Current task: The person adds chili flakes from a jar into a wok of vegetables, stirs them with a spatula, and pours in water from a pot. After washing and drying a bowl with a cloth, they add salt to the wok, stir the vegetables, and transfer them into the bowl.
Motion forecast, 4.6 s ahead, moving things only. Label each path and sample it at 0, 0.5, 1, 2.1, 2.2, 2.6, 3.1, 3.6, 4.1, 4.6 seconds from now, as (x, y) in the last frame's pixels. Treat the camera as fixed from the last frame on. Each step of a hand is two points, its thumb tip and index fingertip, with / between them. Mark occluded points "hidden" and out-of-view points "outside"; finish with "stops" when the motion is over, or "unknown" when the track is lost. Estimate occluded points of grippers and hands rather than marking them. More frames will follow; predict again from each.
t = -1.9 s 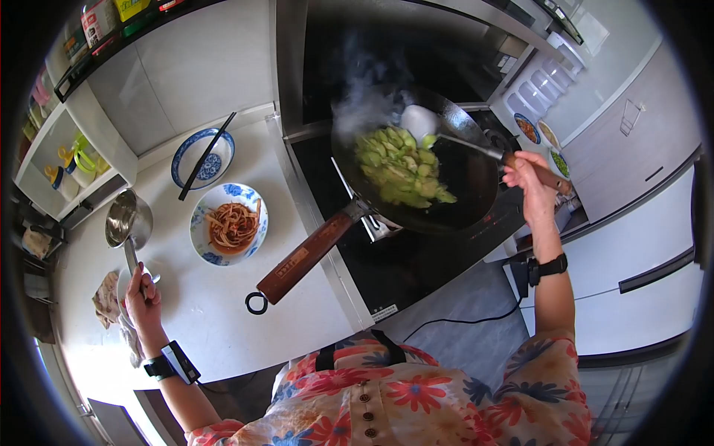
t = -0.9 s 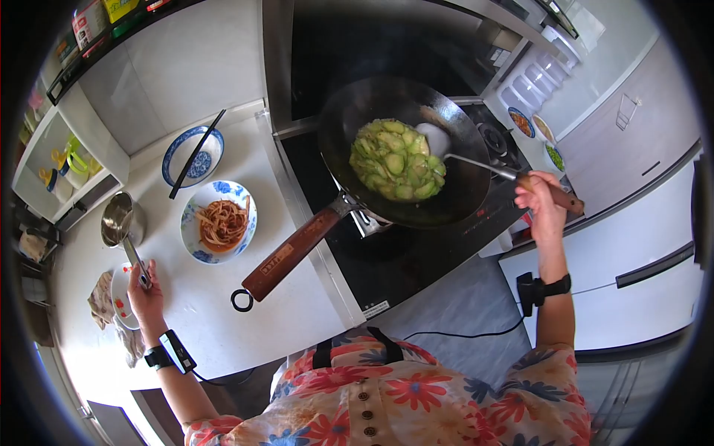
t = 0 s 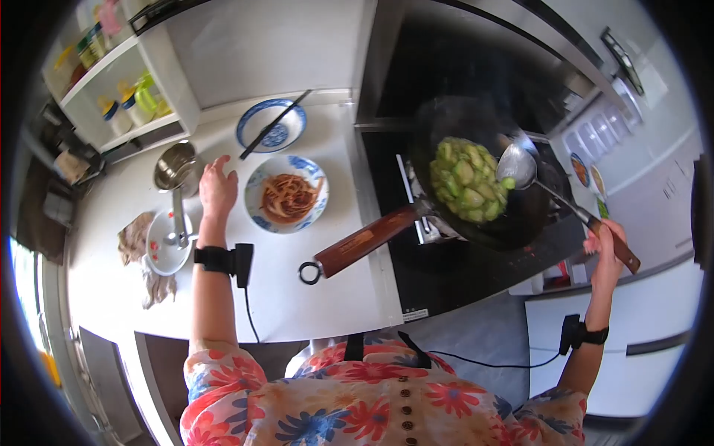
metal spatula with wooden handle: (567, 204) (559, 192) (536, 219) (557, 182) (537, 189) (536, 220) (546, 224) (494, 241) (497, 250) hidden
pair of black chopsticks: (276, 124) (276, 123) (262, 143) (280, 180) stops
blue-rimmed patterned bowl: (271, 126) (271, 126) (271, 126) (271, 126) (271, 126) (271, 127) (259, 119) (224, 212) (172, 382) (136, 431)
sliced green vegetables: (469, 180) (458, 178) (455, 187) (456, 172) (463, 174) (457, 179) (461, 178) (461, 199) (462, 207) hidden
left hand: (230, 174)/(224, 157) (243, 158)/(240, 149) (230, 178)/(235, 176) (227, 154)/(223, 147) (232, 148)/(225, 146) (243, 139)/(250, 144) (241, 146)/(245, 149) (204, 254)/(211, 237) (176, 406)/(176, 396) (147, 445)/(148, 441)
right hand: (605, 225)/(603, 221) (588, 217)/(587, 212) (584, 242)/(580, 235) (585, 200)/(583, 195) (574, 203)/(571, 199) (584, 244)/(579, 238) (581, 251)/(581, 245) (498, 283)/(500, 273) (497, 303)/(499, 290) (186, 374)/(179, 369)

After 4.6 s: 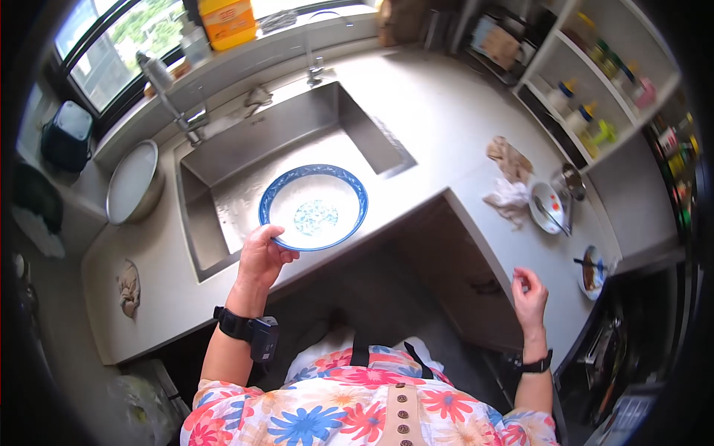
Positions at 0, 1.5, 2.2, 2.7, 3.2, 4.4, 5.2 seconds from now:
blue-rimmed patterned bowl: (314, 207) (224, 173) (236, 180) (233, 180) (224, 178) (305, 139) (439, 147)
white cloth: (508, 201) hidden hidden hidden hidden (512, 189) (464, 149)
small grey dishrag: (257, 99) (261, 114) (283, 120) (275, 81) stops
left hand: (279, 227)/(290, 228) (219, 188)/(215, 185) (219, 195)/(227, 197) (222, 197)/(216, 183) (210, 197)/(208, 175) (280, 170)/(288, 169) (423, 167)/(433, 171)
right hand: (519, 280)/(519, 271) (258, 115)/(252, 114) (268, 110)/(261, 113) (234, 112)/(218, 101) (217, 112)/(213, 99) (528, 177)/(527, 180) (478, 129)/(483, 129)

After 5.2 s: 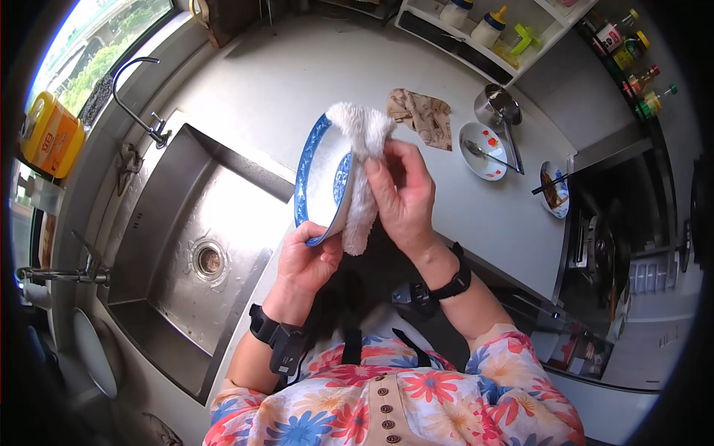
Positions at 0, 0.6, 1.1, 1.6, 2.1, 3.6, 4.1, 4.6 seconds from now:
metal spatula with wooden handle: hidden hidden (614, 284) (614, 284) hidden (639, 279) (633, 284) (638, 280)
blue-rimmed patterned bowl: (326, 178) (282, 219) (506, 253) (541, 249) stops
white cloth: (360, 167) (363, 218) (500, 208) stops
left hand: (318, 225)/(332, 219) (272, 261)/(284, 253) (491, 269)/(493, 268) (537, 255)/(533, 251) (534, 230)/(527, 214) (607, 248)/(606, 233) (611, 237)/(607, 223) (611, 236)/(607, 221)
right hand: (370, 163)/(377, 151) (381, 202)/(379, 206) (561, 282)/(557, 273) (608, 312)/(622, 300) (612, 294)/(619, 285) (656, 298)/(654, 295) (651, 299)/(649, 298) (655, 296)/(653, 294)

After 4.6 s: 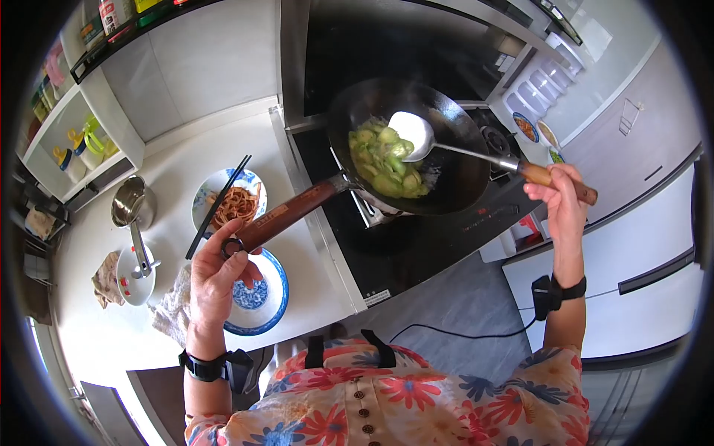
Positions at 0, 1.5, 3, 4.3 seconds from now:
metal spatula with wooden handle: (493, 159) (473, 173) (480, 162) (439, 186)
salt jar with blue collar: (88, 154) (87, 151) (73, 227) (382, 277)
yellow jar lid with spoon: (75, 138) (75, 139) (44, 209) (450, 271)
sliced green vegetables: (387, 161) (397, 157) (404, 159) (404, 159)
left hand: (244, 253)/(239, 222) (90, 160)/(85, 154) (74, 228)/(62, 217) (402, 306)/(392, 251)
right hand: (555, 170)/(548, 165) (537, 191)/(536, 187) (508, 190)/(508, 184) (455, 264)/(463, 252)

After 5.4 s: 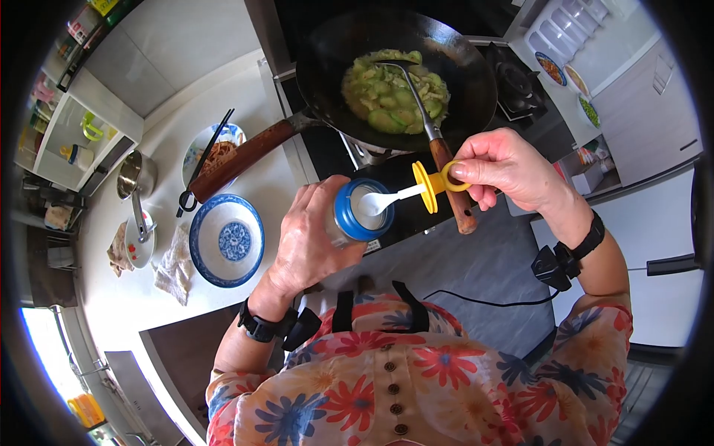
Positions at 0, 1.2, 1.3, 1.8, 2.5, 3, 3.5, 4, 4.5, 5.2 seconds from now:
salt jar with blue collar: (355, 213) (333, 241) (317, 253) (195, 290) (109, 224) (119, 219) (111, 216) (88, 159) (95, 138) (92, 140)
yellow jar lid with spoon: (430, 186) (360, 225) (333, 244) (175, 284) (91, 216) (97, 223) (93, 207) (71, 148) (81, 131) (76, 130)
left hand: (357, 241)/(346, 182) (344, 274)/(329, 207) (331, 287)/(314, 219) (209, 316)/(190, 258) (112, 242)/(95, 208) (120, 236)/(100, 203) (113, 234)/(98, 203) (88, 158)/(79, 158) (99, 135)/(88, 138) (138, 214)/(137, 190)
right hand: (456, 166)/(457, 179) (391, 209)/(405, 194) (367, 230)/(381, 215) (196, 277)/(182, 259) (87, 221)/(75, 210) (93, 213)/(92, 206) (78, 236)/(75, 230) (140, 277)/(135, 265) (192, 238)/(200, 218) (444, 188)/(430, 142)

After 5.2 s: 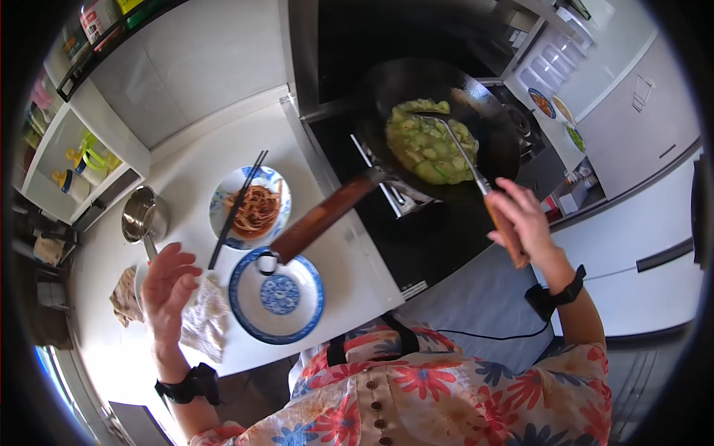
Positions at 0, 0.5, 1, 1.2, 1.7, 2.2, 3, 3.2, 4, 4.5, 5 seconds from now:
metal spatula with wooden handle: (477, 176) (561, 100) (535, 123) (544, 116) (515, 137) (563, 118) (526, 122) (530, 151) (530, 139) (563, 128) (532, 112)
pair of black chopsticks: (238, 210) (238, 210) (238, 210) (238, 210) (238, 210) (238, 210) (238, 210) (238, 210) (238, 210) (240, 181) (262, 199)
sliced green vegetables: (432, 142) (432, 142) (427, 129) (431, 136) (425, 154) (440, 141) (426, 149) (428, 161) (419, 142) (442, 140) (420, 133)
floral bowl of brown shredded food: (250, 207) (250, 207) (250, 207) (250, 207) (250, 207) (250, 207) (250, 207) (250, 207) (251, 201) (246, 196) (272, 197)
left hand: (191, 278)/(179, 245) (304, 248)/(286, 225) (302, 245)/(289, 224) (299, 244)/(287, 225) (303, 242)/(290, 222) (302, 240)/(287, 221) (301, 239)/(289, 220) (296, 245)/(284, 224) (269, 224)/(266, 223) (250, 213)/(244, 214) (290, 248)/(279, 231)
right hand: (498, 234)/(493, 199) (592, 94)/(585, 94) (579, 116)/(569, 116) (578, 118)/(573, 113) (564, 131)/(555, 129) (603, 111)/(597, 112) (573, 115)/(564, 112) (586, 144)/(576, 142) (577, 135)/(569, 133) (605, 112)/(597, 114) (573, 112)/(566, 109)

